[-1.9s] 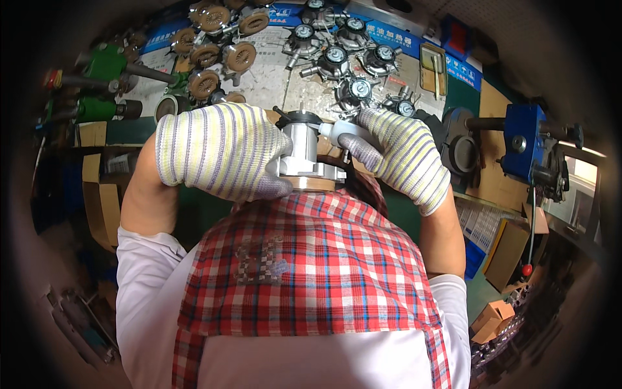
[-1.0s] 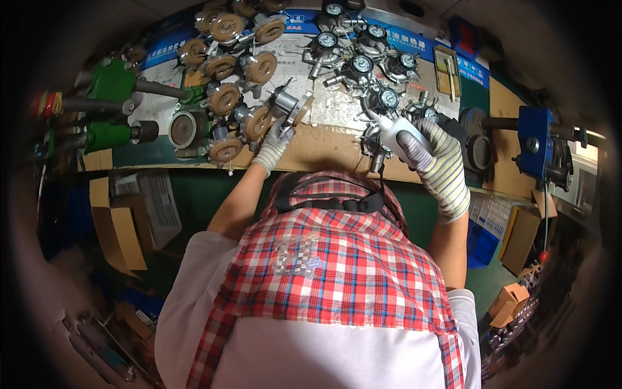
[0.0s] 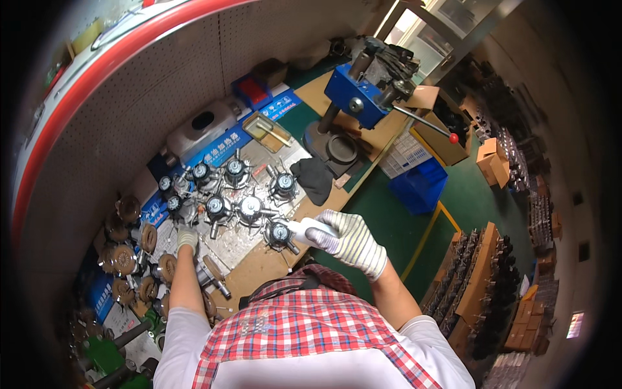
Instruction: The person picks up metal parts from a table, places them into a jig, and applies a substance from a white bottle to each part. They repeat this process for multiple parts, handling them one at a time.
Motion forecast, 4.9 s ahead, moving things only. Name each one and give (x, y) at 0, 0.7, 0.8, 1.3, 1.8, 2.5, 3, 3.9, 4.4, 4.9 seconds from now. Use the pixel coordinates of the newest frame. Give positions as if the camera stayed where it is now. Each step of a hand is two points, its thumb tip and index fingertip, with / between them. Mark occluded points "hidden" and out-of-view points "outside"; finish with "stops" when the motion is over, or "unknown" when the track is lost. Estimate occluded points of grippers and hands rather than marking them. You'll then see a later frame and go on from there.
white squeeze bottle: (311, 231) (303, 209) (316, 208) (324, 206) (317, 196) (309, 197) (316, 176) (317, 169) (326, 169) (332, 172)
metal motor part with brown impeller: (180, 207) (199, 238) (238, 240) (324, 240) (317, 225) (308, 232) (199, 219) (180, 235) stops
metal motor part with brown impeller: (168, 186) (168, 186) (168, 186) (168, 186) (168, 186) (168, 186) (168, 186) (168, 186) (168, 186) (160, 170)
left hand: (193, 225)/(181, 221) (197, 267)/(186, 256) (241, 273)/(222, 260) (335, 259)/(309, 264) (332, 246)/(302, 242) (321, 252)/(296, 255) (198, 242)/(203, 240) (194, 200)/(191, 199) (168, 196)/(168, 196) (178, 177)/(165, 190)
right hand: (310, 233)/(314, 223) (312, 216)/(297, 196) (323, 214)/(308, 196) (329, 213)/(318, 196) (323, 201)/(313, 184) (315, 201)/(304, 186) (313, 173)/(315, 175) (315, 165)/(320, 165) (321, 164)/(330, 166) (327, 166)/(336, 170)

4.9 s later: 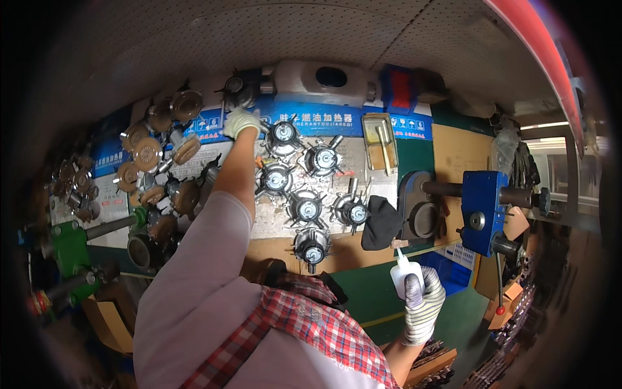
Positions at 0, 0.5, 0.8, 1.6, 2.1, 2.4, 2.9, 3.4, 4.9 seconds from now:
white squeeze bottle: (406, 277) (401, 274) (385, 281) (381, 312) (376, 310) (370, 305) (405, 271) (424, 277) (412, 278)
metal motor part with brown impeller: (239, 91) (233, 96) (290, 269) (370, 360) (359, 351) (341, 340) (252, 163) (220, 101) (223, 108)
metal motor part with brown impeller: (283, 137) (283, 137) (283, 137) (283, 137) (283, 137) (283, 137) (283, 137) (283, 137) (350, 304)
left hand: (253, 109)/(232, 112) (242, 113)/(238, 112) (268, 283)/(264, 250) (357, 364)/(328, 358) (345, 369)/(327, 338) (329, 359)/(309, 329) (221, 200)/(231, 198) (223, 120)/(215, 116) (320, 303)/(311, 279)
right hand: (407, 273)/(410, 274) (400, 275)/(405, 267) (382, 291)/(389, 275) (380, 322)/(385, 300) (378, 320)/(383, 298) (372, 315)/(377, 291) (407, 274)/(406, 266) (428, 274)/(428, 273) (412, 287)/(410, 270)

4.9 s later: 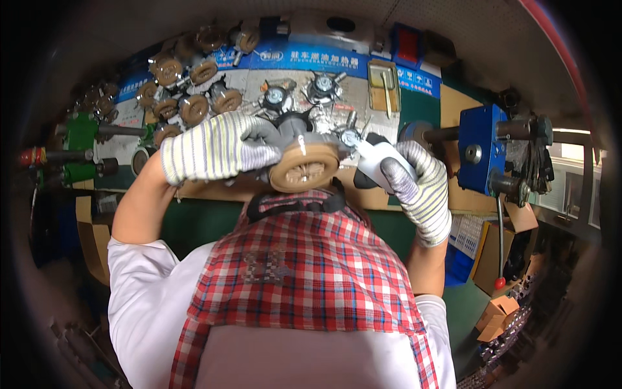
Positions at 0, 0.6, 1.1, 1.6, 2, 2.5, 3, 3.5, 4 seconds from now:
white squeeze bottle: (382, 161) (378, 192) (377, 193) (406, 182) (421, 205) (415, 190) (409, 185) (385, 180) (366, 198)
metal motor part with brown impeller: (302, 156) (362, 234) (359, 235) (305, 105) (273, 48) (278, 55) stops
metal motor part with brown impeller: (275, 99) (275, 99) (275, 99) (275, 99) (275, 99) (275, 99) (271, 94) (296, 191) (350, 244)
left hand: (274, 158)/(276, 144) (326, 254)/(315, 222) (316, 251)/(310, 219) (264, 93)/(273, 103) (273, 70)/(273, 60) (250, 118)/(249, 107) (273, 110)/(264, 105) (273, 197)/(268, 159) (321, 265)/(306, 218)
right hand: (379, 166)/(383, 157) (379, 204)/(385, 181) (377, 203)/(389, 182) (408, 179)/(408, 178) (426, 196)/(425, 205) (419, 182)/(421, 188) (412, 181)/(413, 183) (381, 186)/(387, 173) (366, 212)/(374, 185)

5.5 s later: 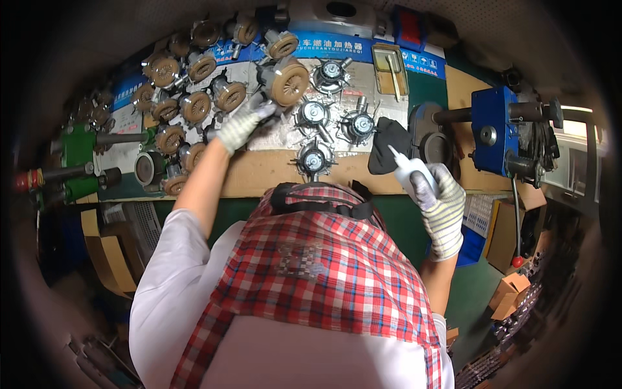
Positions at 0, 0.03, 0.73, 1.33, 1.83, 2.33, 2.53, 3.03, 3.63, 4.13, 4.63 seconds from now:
white squeeze bottle: (413, 176) (416, 177) (432, 180) (439, 171) (424, 189) (381, 216) (368, 211) (362, 202) (378, 173) (408, 167) (454, 181)
metal motor part with brown impeller: (284, 82) (282, 79) (270, 87) stops
metal motor part with brown impeller: (314, 159) (314, 159) (314, 159) (314, 160) (314, 177) (349, 258) (344, 255) (329, 242) (278, 149) (261, 136) (261, 136)
left hand: (277, 105)/(270, 98) (278, 103)/(269, 93) (293, 188)/(295, 178) (310, 183)/(300, 170) (291, 175)/(293, 176) (322, 269)/(303, 238) (320, 268)/(300, 240) (309, 262)/(287, 234) (258, 174)/(260, 160) (260, 163)/(249, 157) (323, 134)/(298, 126)
right hand: (412, 174)/(418, 174) (414, 175)/(420, 175) (430, 177)/(436, 176) (439, 172)/(442, 164) (424, 197)/(426, 180) (380, 230)/(385, 202) (369, 224)/(377, 201) (362, 214)/(370, 189) (375, 176)/(386, 167) (407, 168)/(415, 163) (453, 181)/(456, 176)

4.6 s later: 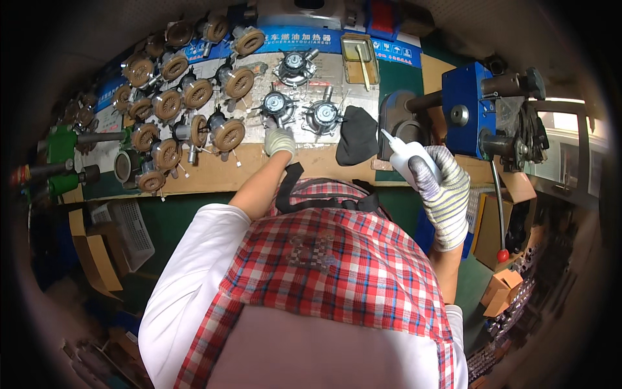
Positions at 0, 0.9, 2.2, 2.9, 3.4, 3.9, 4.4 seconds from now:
white squeeze bottle: (412, 161) (334, 169) (342, 165) (400, 165) (447, 185) (443, 180) (413, 158)
metal motor part with brown impeller: (277, 106) (291, 197) (263, 148) (263, 141) stops
metal motor part with brown impeller: (294, 68) (294, 68) (294, 68) (294, 68) (294, 68) (299, 67) (314, 77)
left hand: (292, 127)/(268, 121) (271, 233)/(261, 196) (240, 154)/(242, 156) (265, 166)/(259, 158) (270, 81)/(262, 63) (289, 90)/(280, 78) (290, 92)/(282, 82)
right hand: (409, 160)/(417, 157) (334, 185)/(341, 159) (336, 171)/(349, 158) (396, 167)/(404, 162) (444, 183)/(450, 180) (440, 178)/(446, 178) (407, 162)/(418, 154)

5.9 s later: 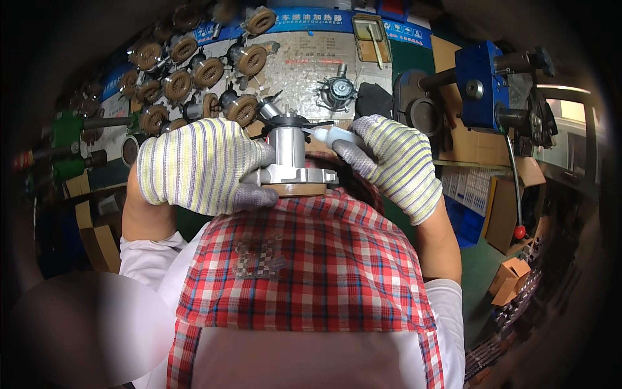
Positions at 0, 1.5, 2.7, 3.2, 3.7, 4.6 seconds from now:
white squeeze bottle: (340, 138) (463, 152) (374, 148) (372, 145) (384, 136) (398, 96)
metal motor part with brown impeller: (291, 158) (298, 28) stops
metal motor part with brown impeller: (338, 92) (338, 92) (336, 157) (335, 155) (314, 135) (284, 67)
left hand: (268, 197)/(259, 162) (316, 85)/(326, 77) (305, 189)/(289, 158) (300, 188)/(295, 154) (290, 128)/(284, 119) (268, 76)/(261, 70)
right hand: (342, 148)/(356, 132) (462, 149)/(466, 149) (370, 158)/(380, 140) (373, 154)/(384, 140) (381, 142)/(392, 133) (404, 97)/(389, 90)

